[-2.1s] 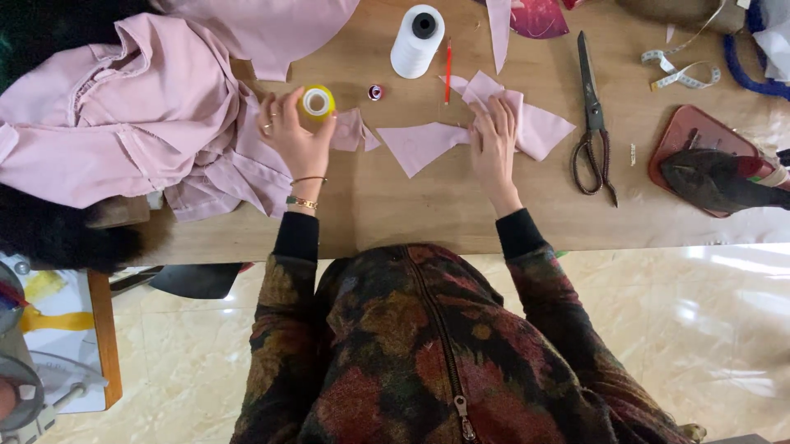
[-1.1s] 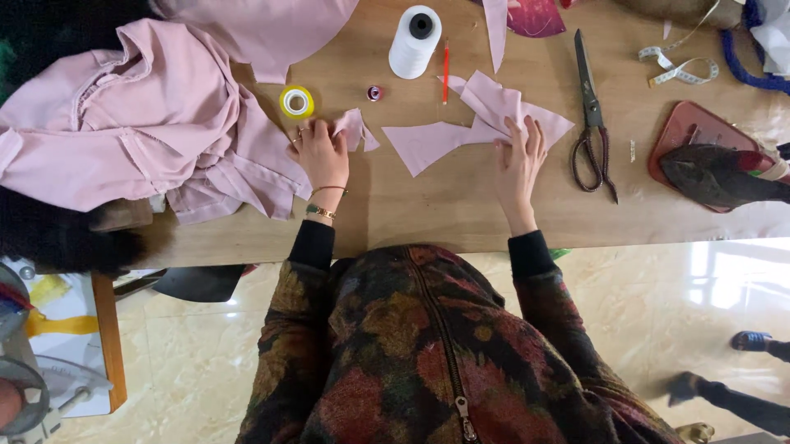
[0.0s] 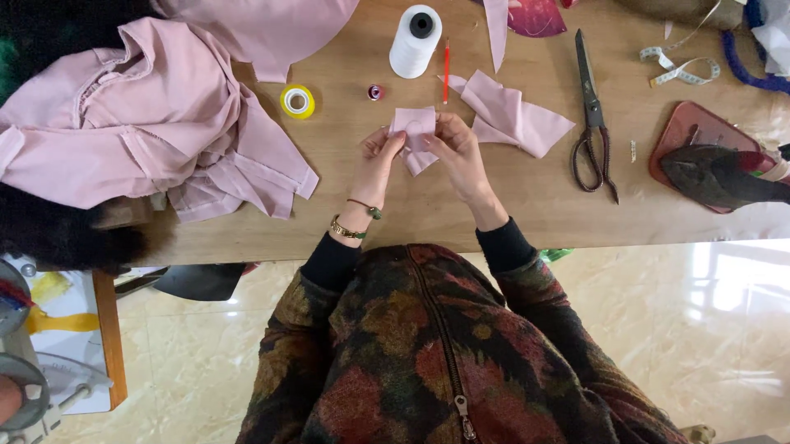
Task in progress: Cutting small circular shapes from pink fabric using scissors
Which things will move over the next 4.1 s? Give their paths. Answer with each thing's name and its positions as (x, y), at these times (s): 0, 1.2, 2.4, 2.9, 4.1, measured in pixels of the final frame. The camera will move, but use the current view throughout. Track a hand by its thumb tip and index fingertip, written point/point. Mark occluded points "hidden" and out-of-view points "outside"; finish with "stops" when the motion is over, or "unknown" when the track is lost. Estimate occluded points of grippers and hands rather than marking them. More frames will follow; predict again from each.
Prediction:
small pink fabric piece with a drawn circle: (415, 126) (408, 128) (404, 104) (408, 112) (408, 120)
large tailor's scissors: (594, 117) (593, 119) (448, 170) stops
left hand: (404, 133)/(407, 125) (413, 127)/(406, 121) (408, 106)/(390, 76) (412, 116)/(394, 78) (412, 128)/(393, 80)
right hand: (420, 138)/(425, 119) (586, 159)/(604, 136) (484, 194)/(437, 174) (469, 205)/(438, 170) (469, 209)/(437, 166)

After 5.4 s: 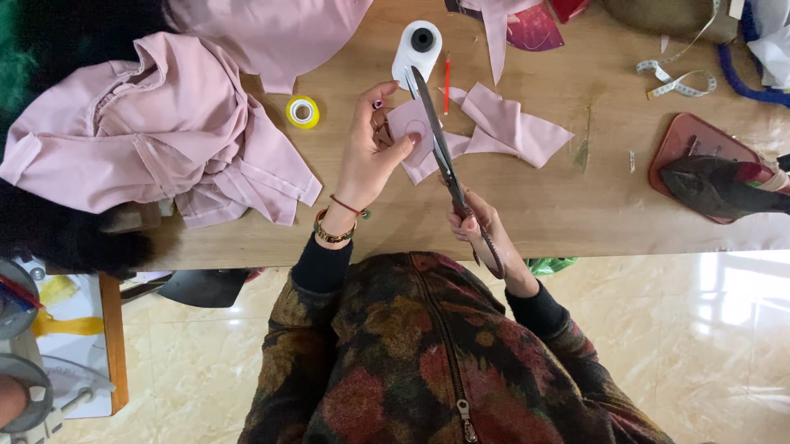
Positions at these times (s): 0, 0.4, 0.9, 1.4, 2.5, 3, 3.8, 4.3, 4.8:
small pink fabric piece with a drawn circle: (410, 128) (410, 126) (408, 125) (407, 124) (399, 124) (397, 123) (392, 121) stops
large tailor's scissors: (451, 181) (452, 183) (452, 185) (453, 186) (453, 190) (453, 192) (453, 195) stops
left hand: (408, 135)/(386, 89) (415, 136)/(395, 90) (413, 132)/(391, 87) (411, 131)/(390, 87) (402, 129)/(381, 83) (399, 127)/(380, 79) (392, 121)/(373, 73) (389, 116)/(368, 68) (388, 110)/(366, 64)
right hand: (467, 217)/(443, 181) (468, 220)/(439, 182) (469, 222)/(441, 185) (470, 225)/(442, 187) (466, 228)/(443, 193) (470, 232)/(443, 196) (462, 231)/(446, 200) stops

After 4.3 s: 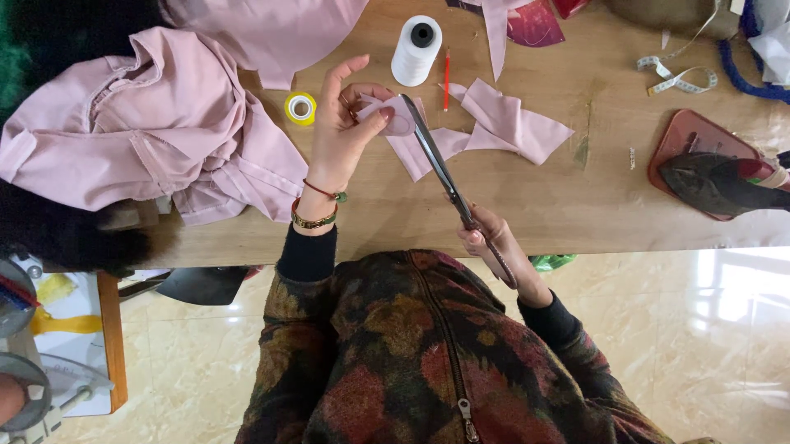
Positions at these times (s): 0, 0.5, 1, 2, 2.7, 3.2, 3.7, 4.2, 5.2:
small pink fabric piece with a drawn circle: (390, 116) (389, 115) (397, 112) (397, 113) (400, 111) (408, 114) (417, 118) stops
left hand: (388, 112)/(367, 63) (387, 107)/(365, 59) (362, 129)/(357, 139) (399, 130)/(401, 124) (399, 124)/(401, 119) (411, 126)/(414, 123) (423, 126)/(424, 124) stops
right hand: (466, 230)/(445, 201) (463, 233)/(444, 201) (459, 217)/(444, 204) (461, 220)/(453, 223) (459, 224)/(445, 207) (467, 229)/(443, 193) (474, 221)/(442, 185) (474, 220)/(442, 189) (472, 223)/(446, 204)

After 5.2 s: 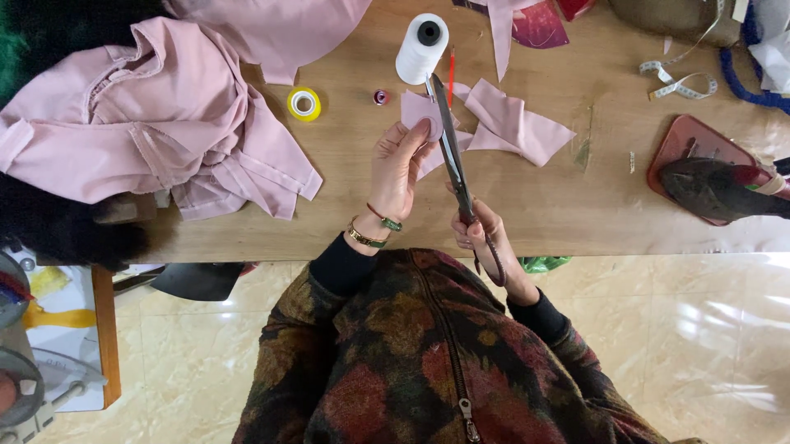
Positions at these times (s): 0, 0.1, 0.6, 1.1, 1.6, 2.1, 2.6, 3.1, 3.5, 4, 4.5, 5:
left hand: (424, 127)/(425, 127) (424, 125)/(425, 125) (423, 125)/(425, 127) (430, 123)/(427, 133) (439, 125)/(434, 135) (434, 128)/(431, 132) (430, 120)/(427, 124) (440, 141)/(435, 141) (440, 138)/(438, 136) stops
right hand: (476, 223)/(448, 203) (475, 223)/(450, 209) (476, 225)/(450, 189) (483, 225)/(450, 188) (486, 218)/(450, 194) (482, 221)/(447, 192) (487, 226)/(450, 197) (491, 224)/(453, 202) (490, 219)/(462, 212) (488, 222)/(457, 208) stops

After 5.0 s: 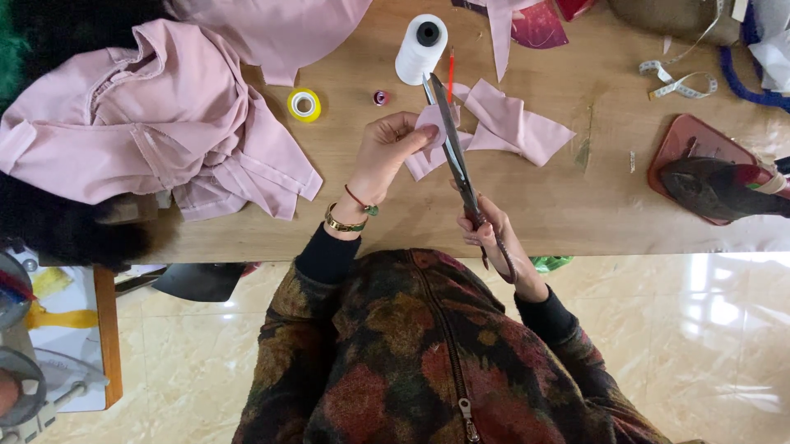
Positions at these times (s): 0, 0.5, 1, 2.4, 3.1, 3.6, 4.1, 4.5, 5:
small pink fabric piece with a drawn circle: (431, 125) (430, 124) (428, 125) (432, 129) (430, 127) (429, 126) (427, 125) (423, 121) (407, 104)
left hand: (438, 134)/(436, 132) (440, 129)/(438, 129) (437, 127)/(436, 128) (441, 134)/(439, 130) (440, 130)/(438, 127) (437, 130)/(437, 127) (437, 128)/(437, 127) (429, 120)/(430, 117) (410, 101)/(411, 100)
right hand: (486, 223)/(456, 205) (486, 223)/(454, 195) (483, 223)/(455, 188) (486, 224)/(455, 184) (485, 220)/(454, 188) (485, 224)/(454, 191) (484, 226)/(453, 194) (489, 228)/(452, 205) (493, 233)/(458, 227)

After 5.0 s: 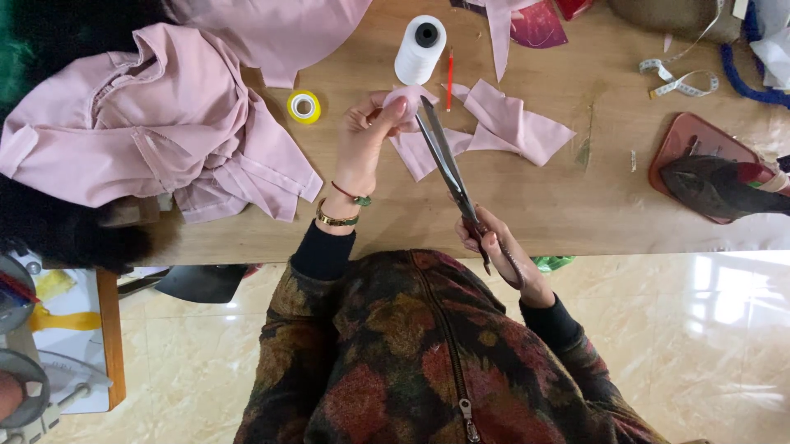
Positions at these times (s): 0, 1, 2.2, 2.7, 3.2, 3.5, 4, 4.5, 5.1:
small pink fabric piece with a drawn circle: (406, 105) (396, 100) (400, 104) (408, 113) (423, 126) stops
large tailor's scissors: (459, 196) (452, 195) (458, 192) (457, 186) (453, 174) stops
left hand: (409, 102)/(409, 101) (395, 98)/(395, 103) (407, 103)/(405, 106) (416, 109)/(414, 109) (434, 125)/(431, 124) stops
right hand: (493, 233)/(458, 227) (486, 233)/(450, 221) (488, 228)/(450, 222) (486, 223)/(450, 218) (480, 218)/(439, 198) (483, 218)/(442, 181) (483, 217)/(441, 190) (482, 217)/(448, 207) (482, 218)/(447, 205)

